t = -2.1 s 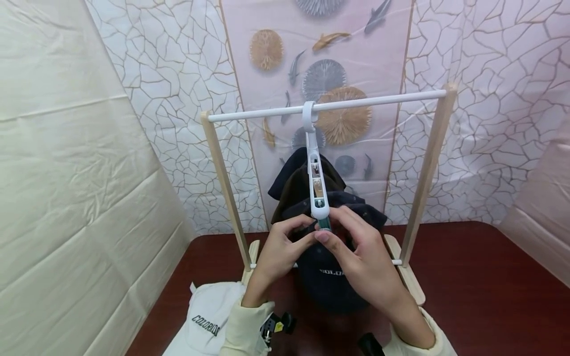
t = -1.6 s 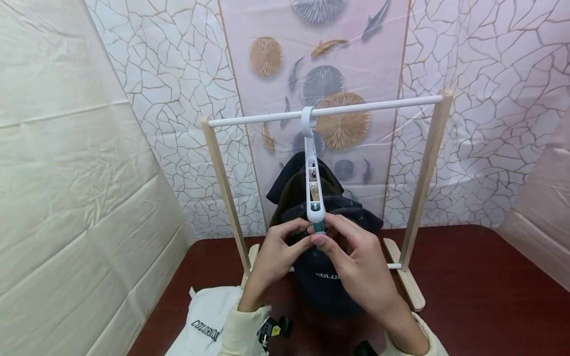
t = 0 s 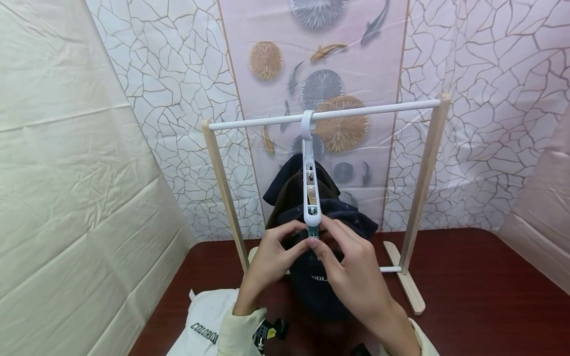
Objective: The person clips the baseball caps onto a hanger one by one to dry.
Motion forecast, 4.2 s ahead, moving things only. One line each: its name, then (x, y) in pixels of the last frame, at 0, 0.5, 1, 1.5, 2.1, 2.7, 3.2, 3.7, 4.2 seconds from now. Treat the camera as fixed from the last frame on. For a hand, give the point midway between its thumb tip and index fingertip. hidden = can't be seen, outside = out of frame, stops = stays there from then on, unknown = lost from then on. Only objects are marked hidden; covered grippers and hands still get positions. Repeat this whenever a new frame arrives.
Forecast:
white Colorado baseball cap: (206, 323) (206, 323) (206, 323) (206, 323) (206, 323) (206, 323) (206, 323) (228, 329) (230, 328)
navy Colorado baseball cap: (321, 277) (321, 277) (309, 277) stops
left hand: (319, 236) (319, 234) (302, 229) (283, 241) (261, 259) (248, 284) (248, 286) stops

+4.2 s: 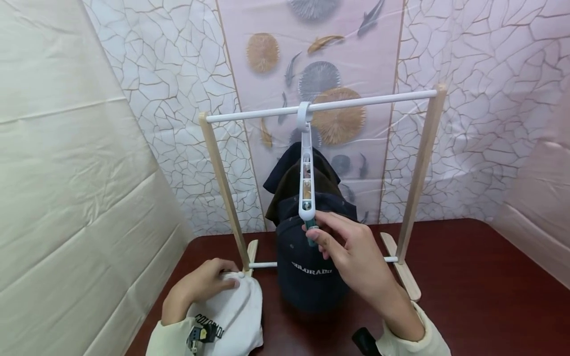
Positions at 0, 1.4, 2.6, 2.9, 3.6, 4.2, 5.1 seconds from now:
white Colorado baseball cap: (232, 314) (258, 310) (262, 316) (271, 311) (273, 310) (282, 314) (306, 309)
left hand: (245, 281) (269, 269) (266, 278) (280, 277) (286, 279) (294, 283) (312, 270)

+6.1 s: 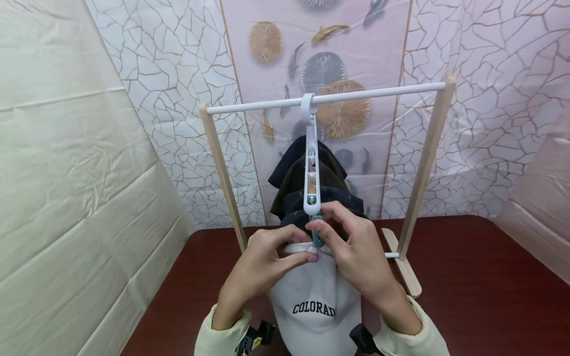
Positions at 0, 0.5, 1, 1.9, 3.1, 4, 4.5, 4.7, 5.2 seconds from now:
white Colorado baseball cap: (315, 301) (313, 299) (316, 297) (311, 298) (318, 292) (320, 292) (314, 289) (314, 290) (325, 290)
left hand: (319, 252) (320, 253) (318, 247) (314, 242) (313, 239) (305, 239) (297, 235) (295, 238) (308, 245)
right hand: (315, 219) (316, 218) (318, 217) (315, 216) (319, 242) (335, 243) (354, 222) (351, 226) (335, 238)

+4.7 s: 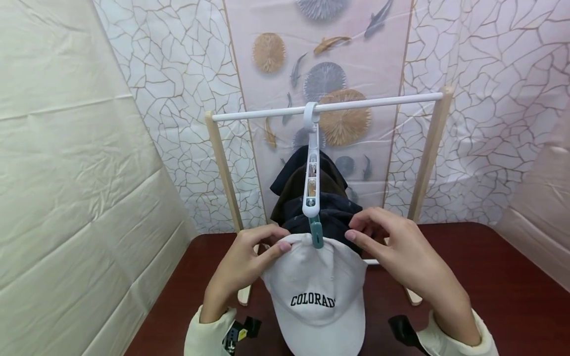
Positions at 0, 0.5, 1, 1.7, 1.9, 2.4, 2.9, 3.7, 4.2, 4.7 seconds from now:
white Colorado baseball cap: (315, 294) (327, 293) (350, 294) (377, 269) (384, 263) (389, 254) (386, 253) (384, 235) (387, 231) (383, 232)
white plastic hanger with colored clips: (313, 167) (318, 169) (322, 165) (328, 156) (329, 155) (327, 153) (327, 154) (323, 152) stops
left hand: (297, 242) (309, 249) (333, 251) (299, 214) (294, 212) (306, 215) (305, 216) (316, 224) (286, 209) (258, 208)
right hand: (352, 230) (336, 243) (355, 231) (393, 201) (402, 194) (405, 193) (399, 214) (397, 202) (400, 194) (397, 194)

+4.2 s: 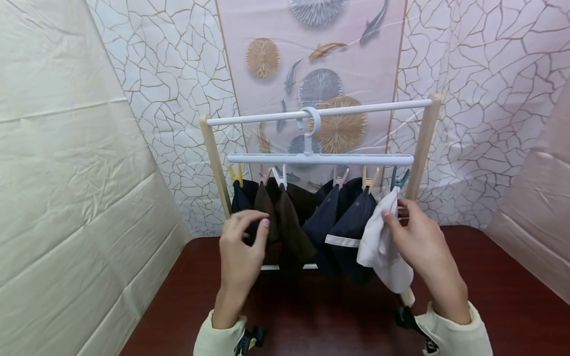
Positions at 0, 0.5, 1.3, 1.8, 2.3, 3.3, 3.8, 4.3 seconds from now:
white Colorado baseball cap: (381, 242) (377, 243) (385, 232) (382, 230) stops
navy Colorado baseball cap: (351, 233) (351, 233) (351, 233) (351, 233) (351, 233) (351, 233) (361, 227) (359, 226)
left hand: (274, 217) (248, 214) (248, 219) (249, 217) (245, 216) (236, 226) (247, 242) (250, 255)
right hand: (394, 205) (390, 205) (398, 199) (396, 195) (412, 195) (408, 211) (403, 243) (400, 256)

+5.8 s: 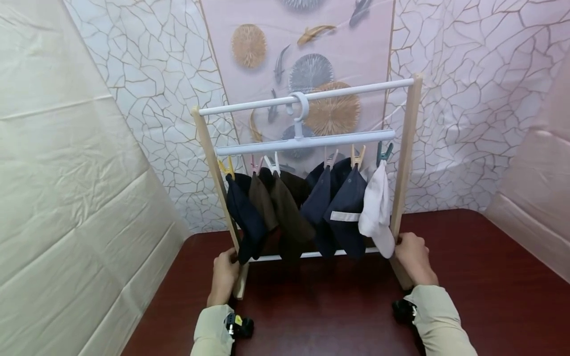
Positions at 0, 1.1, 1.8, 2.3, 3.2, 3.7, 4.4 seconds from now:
left hand: (249, 253) (252, 247) (253, 243) (253, 242) (251, 244) (252, 246) (246, 240)
right hand: (398, 245) (396, 237) (392, 229) (390, 231) (394, 232) (395, 234) (400, 225)

